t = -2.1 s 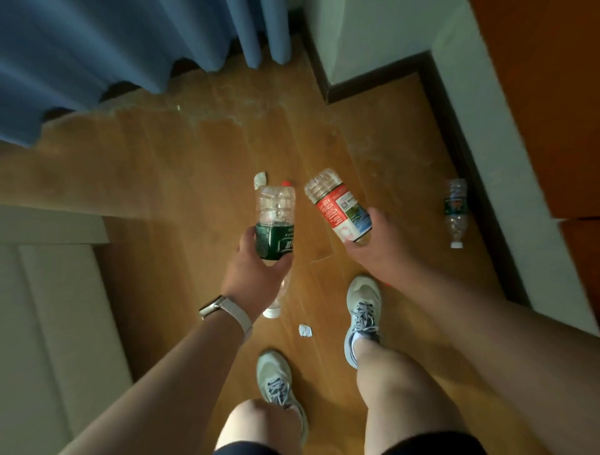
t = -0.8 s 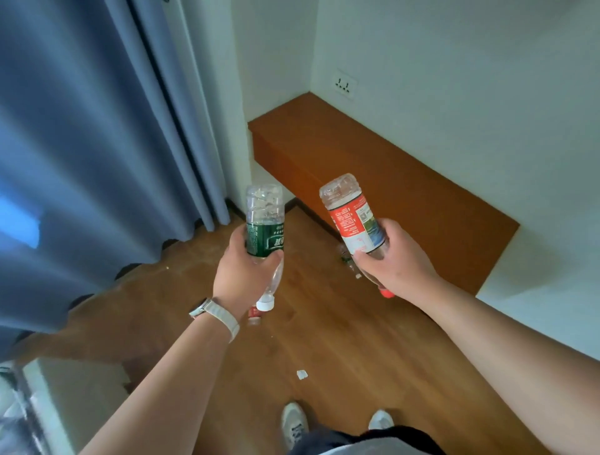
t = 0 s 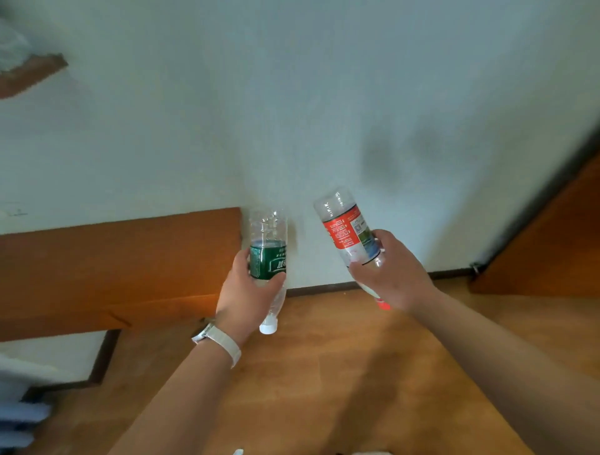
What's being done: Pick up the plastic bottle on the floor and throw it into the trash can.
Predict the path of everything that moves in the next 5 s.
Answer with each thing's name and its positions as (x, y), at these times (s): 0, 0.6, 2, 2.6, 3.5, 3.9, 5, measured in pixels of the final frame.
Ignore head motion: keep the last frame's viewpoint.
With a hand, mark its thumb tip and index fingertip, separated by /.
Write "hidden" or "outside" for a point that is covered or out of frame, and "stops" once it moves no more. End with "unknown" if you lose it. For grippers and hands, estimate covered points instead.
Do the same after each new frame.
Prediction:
clear plastic bottle with green label: (268, 263) (505, 227) outside outside outside outside outside
clear plastic bottle with red label: (352, 239) outside outside outside outside outside outside
left hand: (284, 271)/(256, 245) (514, 243)/(501, 211) outside outside outside outside outside
right hand: (348, 262)/(361, 239) outside outside outside outside outside outside

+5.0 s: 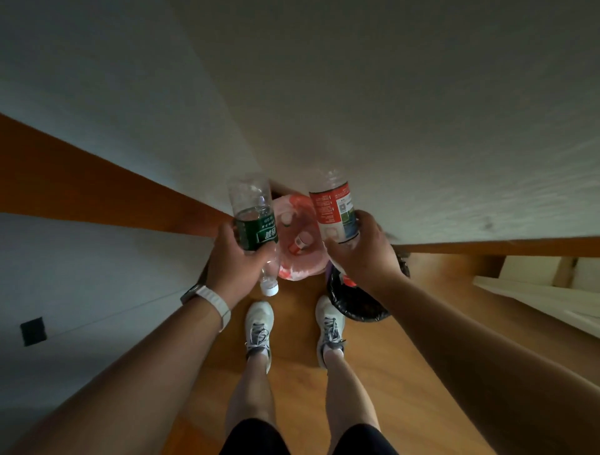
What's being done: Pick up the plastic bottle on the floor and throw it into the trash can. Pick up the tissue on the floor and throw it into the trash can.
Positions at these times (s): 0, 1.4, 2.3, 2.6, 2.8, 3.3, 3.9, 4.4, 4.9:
left hand: (278, 243)/(250, 223) (278, 252)/(275, 238) (272, 348)/(304, 262) outside/(570, 423) unknown
right hand: (322, 241)/(345, 213) (311, 254)/(315, 236) (376, 430)/(434, 333) unknown

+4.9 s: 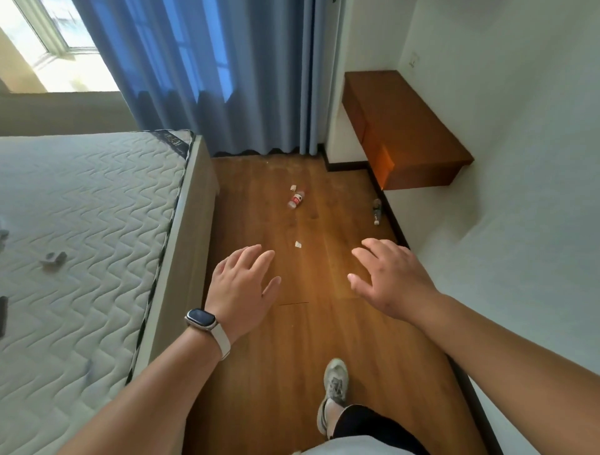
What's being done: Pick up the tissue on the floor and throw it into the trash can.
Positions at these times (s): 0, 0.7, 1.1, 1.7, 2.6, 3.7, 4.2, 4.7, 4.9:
small crumpled white tissue: (298, 244) (298, 244) (298, 244) (298, 244) (298, 244) (298, 244) (298, 244) (298, 234) (299, 223)
left hand: (276, 277)/(269, 254) (280, 164)/(273, 156) (238, 142)/(234, 135) (178, 106)/(182, 105) (261, 94)/(265, 93) (287, 164)/(291, 164) (292, 187)/(296, 186) (289, 189)/(291, 189) (289, 187)/(291, 189)
right hand: (351, 273)/(356, 254) (328, 165)/(330, 160) (286, 140)/(290, 136) (230, 109)/(240, 107) (294, 109)/(302, 114) (297, 189)/(304, 193) (296, 235)/(302, 239) (298, 236)/(299, 239) (300, 225)/(300, 227)

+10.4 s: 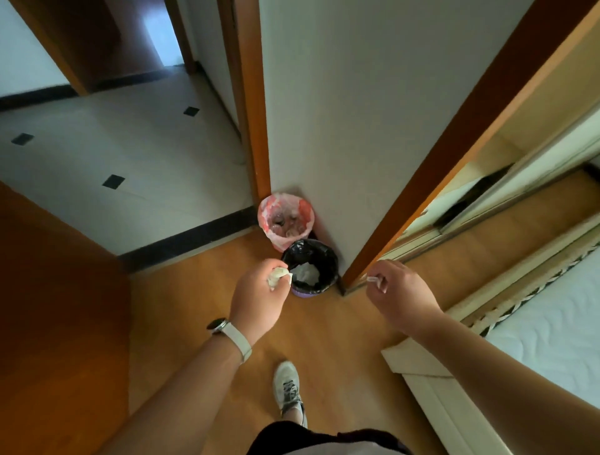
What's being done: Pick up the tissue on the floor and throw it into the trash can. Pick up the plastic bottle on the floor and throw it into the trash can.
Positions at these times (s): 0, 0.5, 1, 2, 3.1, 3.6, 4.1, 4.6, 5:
larger crumpled white tissue: (278, 276) (275, 235) (294, 250) hidden hidden hidden hidden hidden hidden
small crumpled white tissue: (374, 280) (346, 236) (328, 249) hidden hidden hidden hidden hidden hidden
left hand: (286, 275)/(286, 269) (281, 235)/(282, 232) (296, 248)/(296, 247) (283, 258)/(277, 249) (240, 395)/(203, 394) outside unknown
right hand: (370, 284)/(364, 278) (343, 237)/(339, 236) (324, 249)/(322, 248) (301, 248)/(303, 243) (238, 333)/(203, 326) outside unknown

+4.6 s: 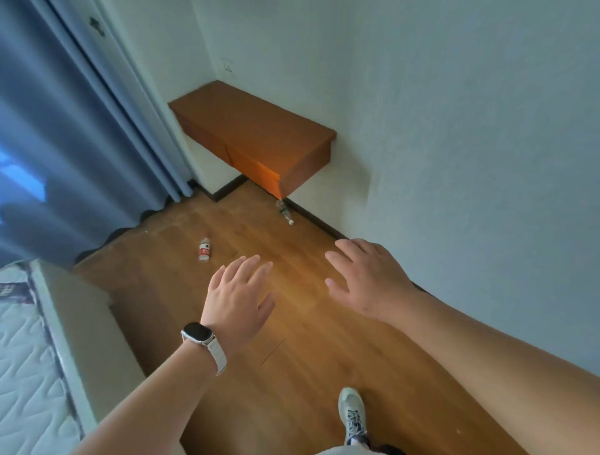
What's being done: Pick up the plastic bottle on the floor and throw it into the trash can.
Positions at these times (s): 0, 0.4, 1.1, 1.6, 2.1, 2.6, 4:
left hand: (271, 294)/(268, 267) (238, 253)/(229, 234) (165, 203)/(160, 190) (148, 187)/(145, 176) (159, 183)/(156, 174) (161, 155)/(162, 154) (212, 249)/(203, 244)
right hand: (330, 278)/(334, 261) (296, 228)/(298, 219) (212, 181)/(218, 174) (187, 165)/(195, 160) (195, 156)/(201, 154) (194, 145)/(198, 145) (273, 218)/(280, 210)

